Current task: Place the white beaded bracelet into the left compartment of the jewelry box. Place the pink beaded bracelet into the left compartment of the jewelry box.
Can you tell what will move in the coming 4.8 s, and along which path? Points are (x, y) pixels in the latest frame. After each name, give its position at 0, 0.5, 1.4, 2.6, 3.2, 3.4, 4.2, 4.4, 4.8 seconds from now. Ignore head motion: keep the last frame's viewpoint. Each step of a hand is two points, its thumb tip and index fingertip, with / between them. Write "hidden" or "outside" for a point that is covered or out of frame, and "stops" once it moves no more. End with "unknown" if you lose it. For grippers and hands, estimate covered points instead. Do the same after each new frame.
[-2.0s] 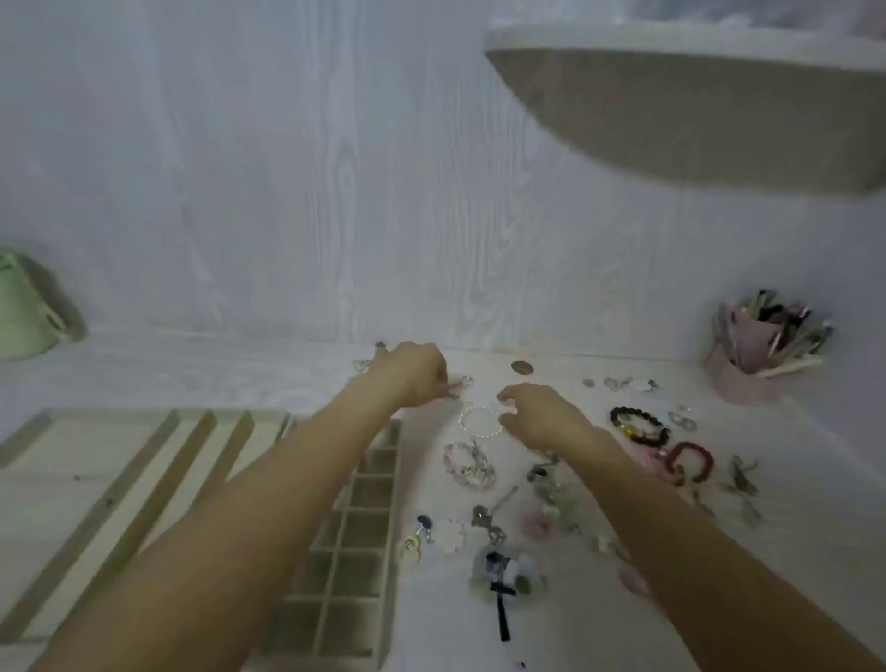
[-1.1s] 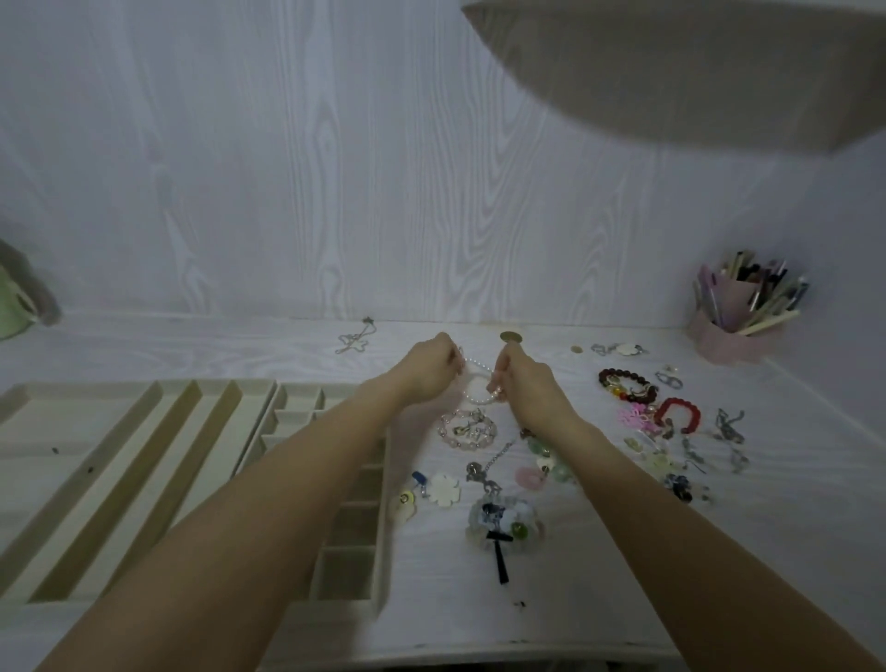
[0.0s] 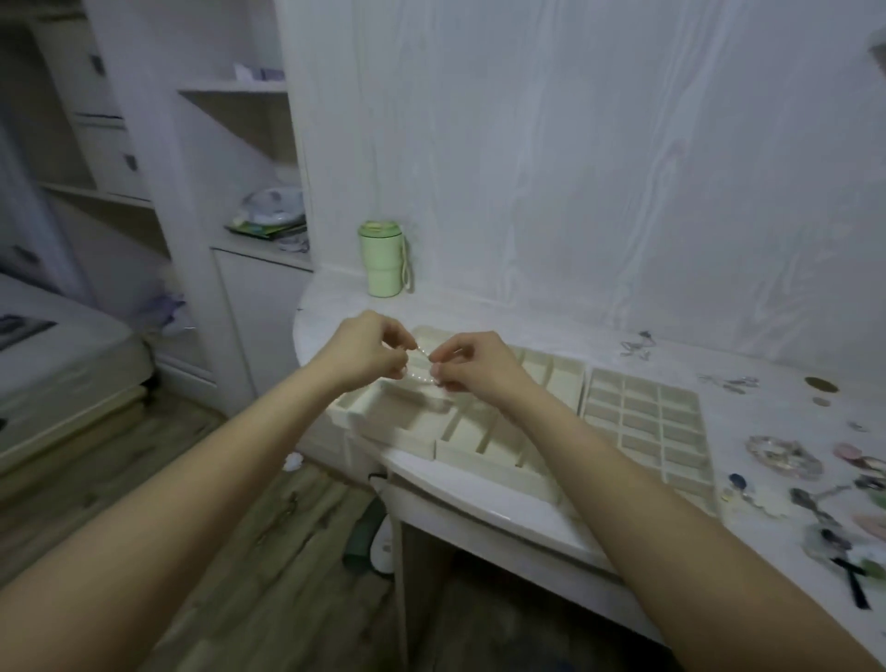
white pearl bracelet: (421, 369) (391, 414) (379, 407) (382, 408) (379, 406) (379, 406) (379, 406) (379, 406) hidden
pink beaded charm bracelet: (784, 456) (784, 456) (784, 456) (784, 456) (784, 456) (784, 456) (805, 410) (763, 369) (549, 360)
left hand: (399, 355)/(414, 351) (349, 373)/(369, 377) (326, 402)/(377, 404) (339, 407)/(374, 399) (635, 376)/(643, 375) (749, 398)/(734, 407) (777, 389)/(794, 402) (751, 347)/(752, 337) (519, 344)/(549, 333)
right hand: (433, 376)/(431, 364) (415, 396)/(406, 402) (407, 400)/(394, 414) (399, 406)/(393, 393) (683, 406)/(665, 393) (798, 442)/(777, 423) (832, 411)/(828, 424) (790, 383)/(795, 379) (563, 364)/(575, 363)

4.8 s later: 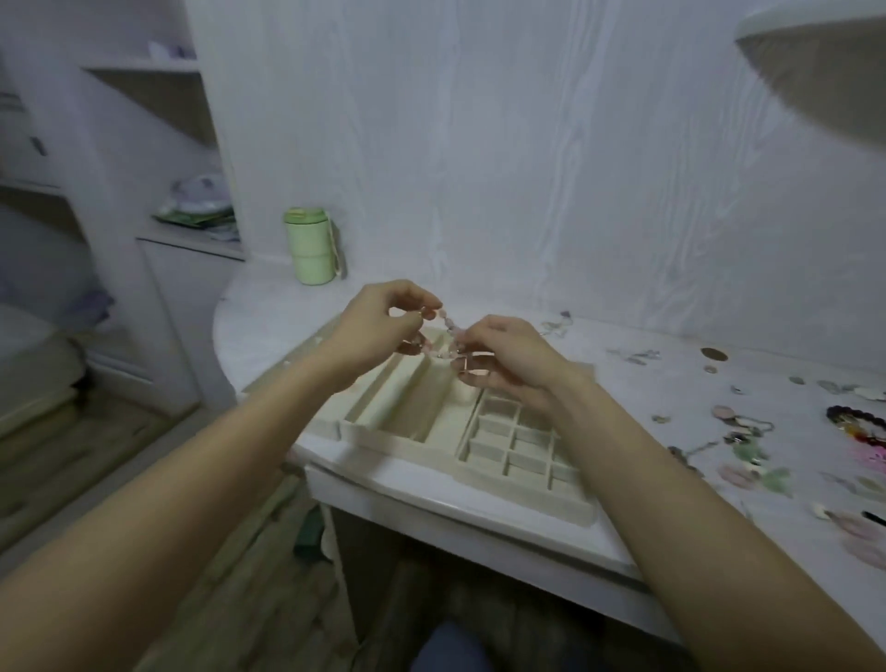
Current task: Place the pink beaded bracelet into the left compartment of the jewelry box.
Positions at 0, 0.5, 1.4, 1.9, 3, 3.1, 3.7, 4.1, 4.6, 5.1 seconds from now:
pink beaded charm bracelet: (440, 337) (330, 389) (338, 396) (329, 400) (337, 409) (338, 410) (336, 404) (331, 400) (332, 406) (337, 409)
left hand: (409, 322)/(437, 311) (309, 377)/(320, 373) (286, 394)/(336, 408) (275, 393)/(325, 406) (344, 391)/(331, 390) (339, 393)/(333, 389) (313, 387)/(332, 390) (303, 386)/(327, 381) (306, 386)/(332, 387) (314, 393)/(344, 391)
right hand: (452, 340)/(461, 338) (341, 378)/(343, 375) (349, 374)/(337, 371) (346, 388)/(341, 392) (333, 388)/(347, 389) (338, 387)/(345, 392) (348, 380)/(333, 395) (351, 372)/(336, 383) (343, 384)/(344, 384) (340, 390)/(352, 377)

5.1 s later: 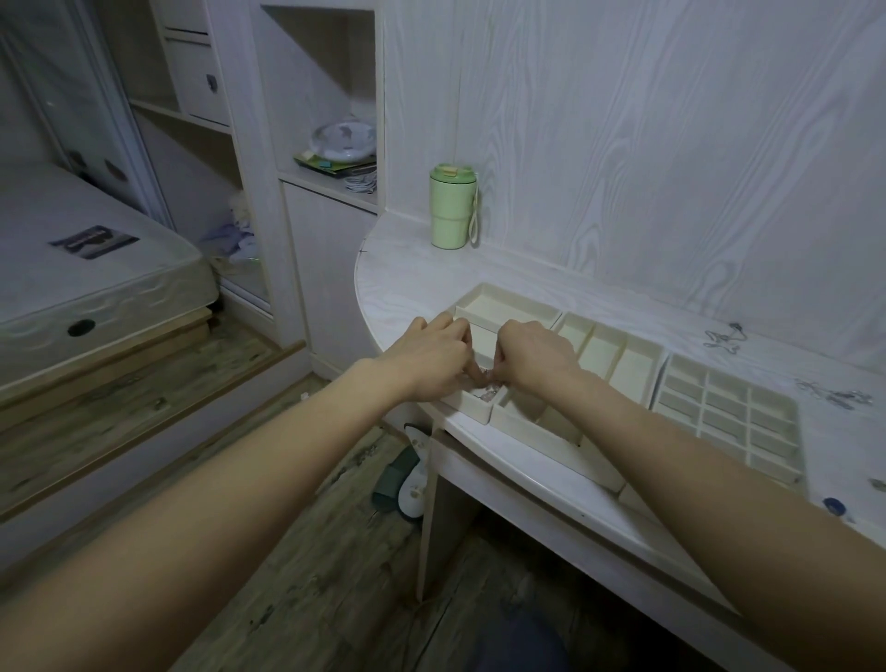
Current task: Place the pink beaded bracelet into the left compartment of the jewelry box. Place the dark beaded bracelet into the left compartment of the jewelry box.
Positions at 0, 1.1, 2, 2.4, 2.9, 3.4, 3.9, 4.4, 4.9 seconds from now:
clear beaded bracelet: hidden hidden outside outside outside outside outside outside (588, 331)
left hand: (470, 371)/(496, 373) (441, 356)/(472, 369) (875, 435)/(884, 446) outside outside outside outside outside/(884, 392) (578, 315)/(585, 309)
right hand: (489, 371)/(502, 358) (493, 369)/(487, 379) outside outside outside outside outside outside (609, 350)/(612, 336)

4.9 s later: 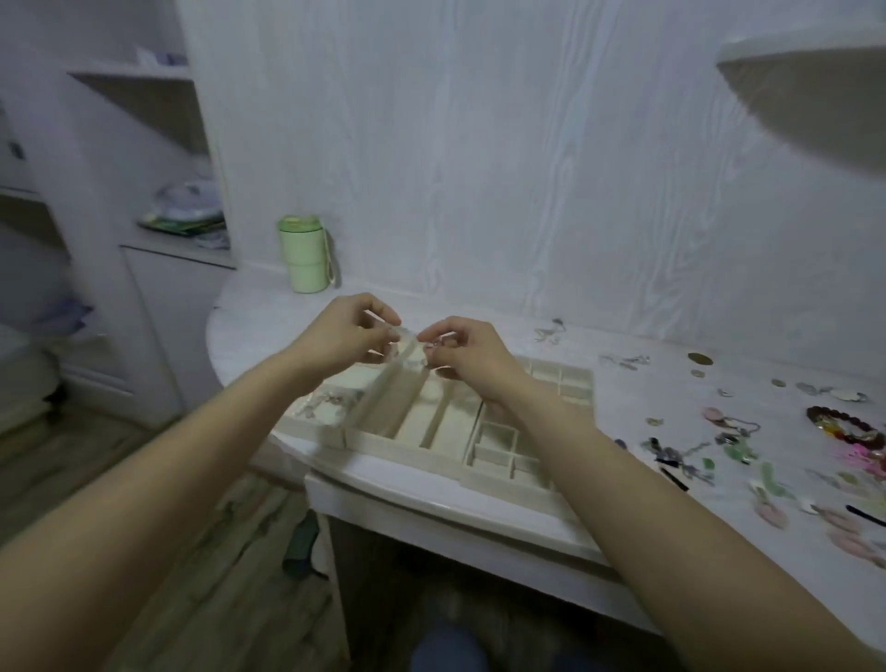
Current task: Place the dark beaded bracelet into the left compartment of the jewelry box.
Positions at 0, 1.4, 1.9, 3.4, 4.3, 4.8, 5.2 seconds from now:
clear beaded bracelet: (406, 345) (321, 365) (318, 365) hidden hidden hidden hidden
dark beaded bracelet: (844, 425) (844, 425) (844, 425) (844, 425) (844, 425) (830, 429) (804, 401)
left hand: (394, 333)/(396, 326) (293, 367)/(319, 360) (291, 368)/(318, 369) (352, 345)/(367, 329) (832, 424)/(852, 411) (832, 430)/(820, 418) (833, 377)/(829, 398)
right hand: (427, 357)/(421, 345) (349, 359)/(337, 363) (352, 361)/(334, 364) (410, 345)/(399, 338) outside outside outside

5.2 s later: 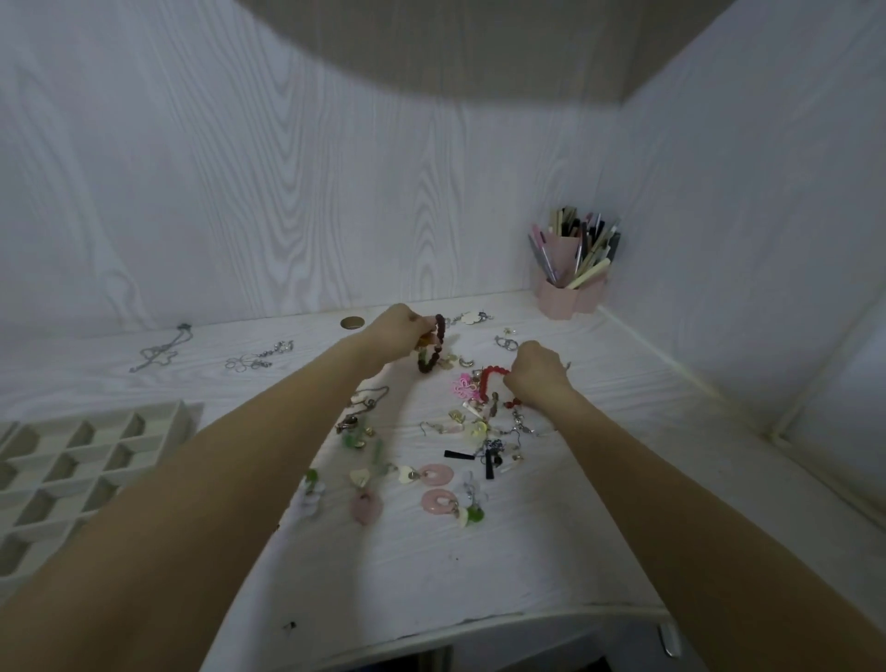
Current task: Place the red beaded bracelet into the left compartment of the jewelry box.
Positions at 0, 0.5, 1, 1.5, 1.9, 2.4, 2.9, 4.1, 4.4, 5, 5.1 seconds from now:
dark beaded bracelet: (431, 344) (388, 316) (250, 320) outside outside outside outside outside outside outside outside
red beaded bracelet: (498, 385) (466, 364) (350, 343) outside outside outside outside hidden hidden outside outside
left hand: (432, 318)/(430, 342) (385, 268)/(377, 296) (239, 258)/(245, 293) outside outside outside outside outside outside outside outside
right hand: (520, 373)/(519, 373) (468, 343)/(460, 350) (352, 310)/(341, 323) outside outside outside outside outside outside outside outside

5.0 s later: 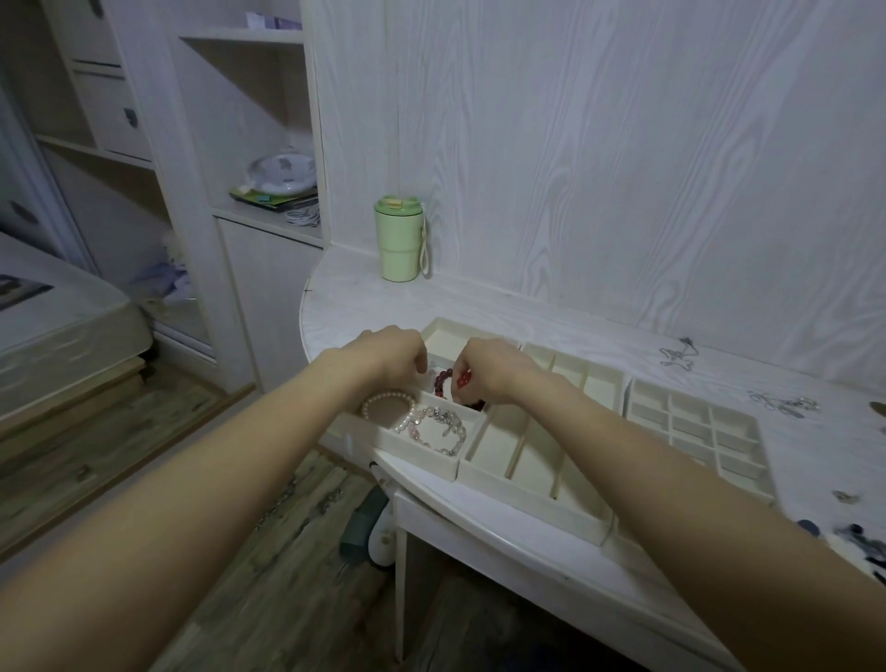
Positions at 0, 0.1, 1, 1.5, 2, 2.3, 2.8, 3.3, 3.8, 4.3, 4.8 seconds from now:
red beaded bracelet: (464, 377) (463, 381) (485, 365) (450, 357) (447, 357) (434, 355) (440, 353) (445, 357) (454, 352) (451, 368) (451, 344)
left hand: (412, 374)/(422, 373) (420, 371)/(428, 370) (445, 372)/(452, 374) (386, 347)/(416, 363) (413, 380)/(417, 372) (408, 368)/(417, 366) (399, 367)/(415, 372) (402, 370)/(423, 371) (401, 372)/(420, 377) (405, 367)/(420, 372) (429, 331)/(438, 336)
right hand: (467, 390)/(460, 394) (466, 394)/(456, 399) (487, 372)/(494, 362) (445, 362)/(431, 361) (438, 365)/(456, 367) (437, 366)/(444, 355) (437, 366)/(445, 358) (432, 375)/(447, 362) (443, 361)/(432, 362) (464, 366)/(439, 364) (450, 353)/(439, 329)

